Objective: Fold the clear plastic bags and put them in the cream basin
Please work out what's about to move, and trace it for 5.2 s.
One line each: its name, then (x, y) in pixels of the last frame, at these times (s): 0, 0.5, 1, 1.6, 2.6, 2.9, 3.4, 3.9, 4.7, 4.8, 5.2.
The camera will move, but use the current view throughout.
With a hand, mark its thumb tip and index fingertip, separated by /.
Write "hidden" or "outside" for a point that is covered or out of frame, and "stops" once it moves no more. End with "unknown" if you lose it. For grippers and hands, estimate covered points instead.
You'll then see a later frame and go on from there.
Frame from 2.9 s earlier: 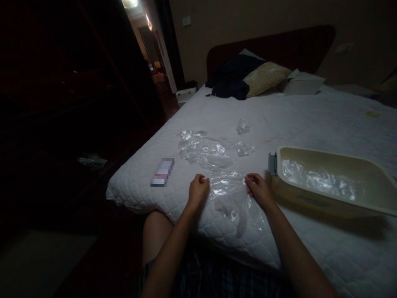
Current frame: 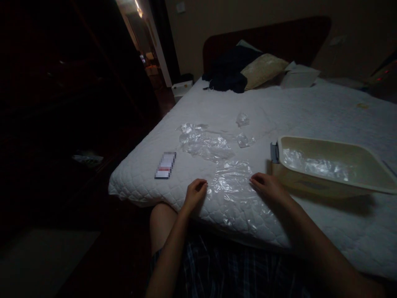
clear plastic bag: (234, 192) (238, 190) (238, 192) (237, 195) (233, 196) (231, 195) (235, 191) (237, 192) (242, 196) stops
left hand: (206, 185)/(208, 183) (203, 187)/(205, 187) (202, 188)/(205, 185) (210, 187)/(214, 185) (214, 183)/(212, 186) (211, 182)/(211, 186) (272, 212)/(267, 210) (280, 209)/(279, 208) (242, 186)/(241, 187) (241, 186)/(241, 187) (238, 183)/(237, 184)
right hand: (251, 179)/(251, 182) (215, 200)/(215, 200) (211, 199)/(209, 200) (219, 189)/(219, 191) (228, 181)/(227, 183) (239, 179)/(237, 178) (266, 180)/(265, 180) (268, 180)/(266, 180) (259, 190)/(255, 189) stops

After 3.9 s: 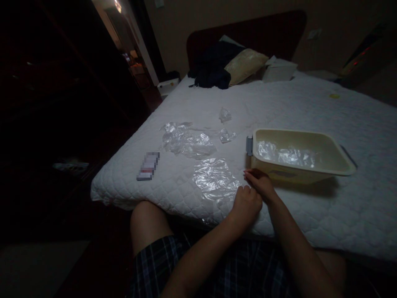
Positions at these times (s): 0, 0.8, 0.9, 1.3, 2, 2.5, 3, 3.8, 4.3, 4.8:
left hand: (257, 199)/(256, 198) (221, 180)/(222, 182) (221, 181)/(221, 182) (217, 178)/(217, 179) (197, 169)/(197, 171) (197, 171)/(197, 169) (196, 171)/(197, 169) (190, 172)/(193, 169) (206, 173)/(207, 174) (191, 173)/(193, 171)
right hand: (246, 173)/(245, 172) (237, 183)/(234, 183) (236, 183)/(233, 183) (237, 181)/(235, 180) (225, 165)/(225, 166) (222, 163)/(223, 162) (225, 164)/(224, 163) (228, 160)/(226, 159) (216, 168)/(218, 169) (225, 163)/(224, 163)

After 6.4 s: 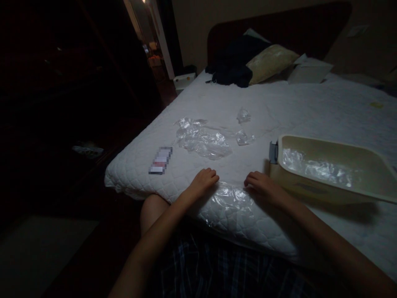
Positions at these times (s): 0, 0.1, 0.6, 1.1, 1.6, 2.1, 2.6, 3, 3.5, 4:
clear plastic bag: (231, 207) (231, 207) (231, 207) (225, 209) (228, 207) (230, 205) (230, 206) (225, 197) (226, 201) (227, 202)
left hand: (215, 184)/(216, 183) (215, 185)/(217, 185) (212, 192)/(215, 191) (217, 189)/(216, 190) (212, 185)/(212, 187) (213, 185)/(210, 187) (214, 188)/(209, 185) (212, 177)/(209, 176) (210, 176)/(211, 180) (213, 180)/(210, 184)
right hand: (250, 188)/(246, 188) (250, 190)/(246, 191) (251, 191)/(249, 193) (225, 186)/(225, 188) (250, 188)/(248, 190) (251, 188)/(254, 190) (248, 188)/(252, 189) (242, 181)/(246, 182) (243, 183)/(243, 181) (244, 181)/(243, 184)

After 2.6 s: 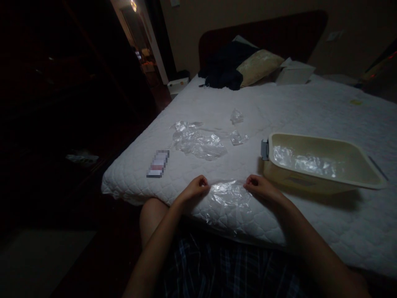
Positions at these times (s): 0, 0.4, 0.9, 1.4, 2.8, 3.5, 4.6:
clear plastic bag: (228, 204) (223, 195) (223, 199) (225, 200) (224, 202) (225, 202) (224, 198)
left hand: (211, 188)/(207, 185) (209, 177)/(207, 177) (207, 176)/(208, 180) (210, 180)/(207, 184) (208, 186)/(207, 183) (202, 191)/(209, 190) (211, 196)/(211, 197)
right hand: (244, 186)/(248, 186) (238, 179)/(242, 180) (239, 181)/(239, 179) (240, 179)/(239, 182) (241, 184)/(241, 183) (247, 191)/(241, 191) (233, 181)/(232, 183)

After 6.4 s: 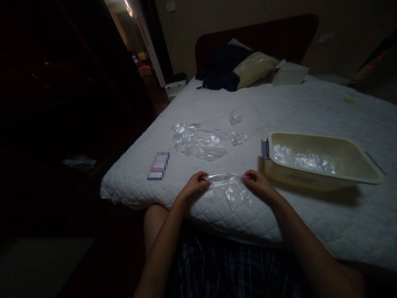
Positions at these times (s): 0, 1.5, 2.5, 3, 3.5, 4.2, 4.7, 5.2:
clear plastic bag: (228, 188) (228, 188) (225, 196) (222, 194) (226, 194) (226, 197) (225, 196) (219, 194)
left hand: (212, 183)/(209, 177) (209, 188)/(208, 180) (203, 193)/(209, 193) (210, 192)/(210, 188) (217, 198)/(216, 199) (213, 195)/(213, 198) (209, 187)/(209, 187) (208, 196)/(206, 199)
right hand: (242, 178)/(245, 179) (243, 185)/(245, 183) (253, 198)/(243, 197) (247, 196)/(243, 196) (237, 188)/(233, 192) (244, 194)/(242, 197) (240, 204)/(241, 205) (231, 187)/(229, 187)

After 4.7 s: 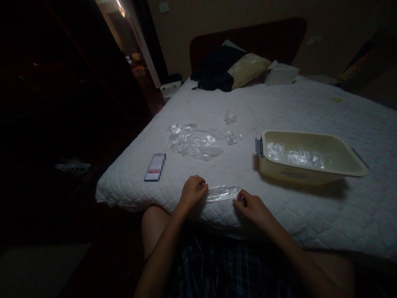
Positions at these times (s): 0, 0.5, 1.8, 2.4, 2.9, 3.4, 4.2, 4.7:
clear plastic bag: (222, 194) (216, 193) (215, 189) (215, 183) (211, 174) (208, 173) (208, 173) (209, 176)
left hand: (207, 185)/(206, 186) (206, 195)/(204, 198) (209, 189)/(212, 185) (209, 188)/(212, 186) (210, 182)/(210, 184) (209, 182)/(209, 185) (207, 185)/(210, 179) (204, 186)/(205, 181)
right hand: (237, 201)/(237, 203) (228, 185)/(226, 185) (226, 187)/(218, 181) (223, 186)/(219, 185) (218, 178)/(220, 180) (216, 181)/(211, 178) (215, 184)/(211, 177) (219, 180)/(216, 178)

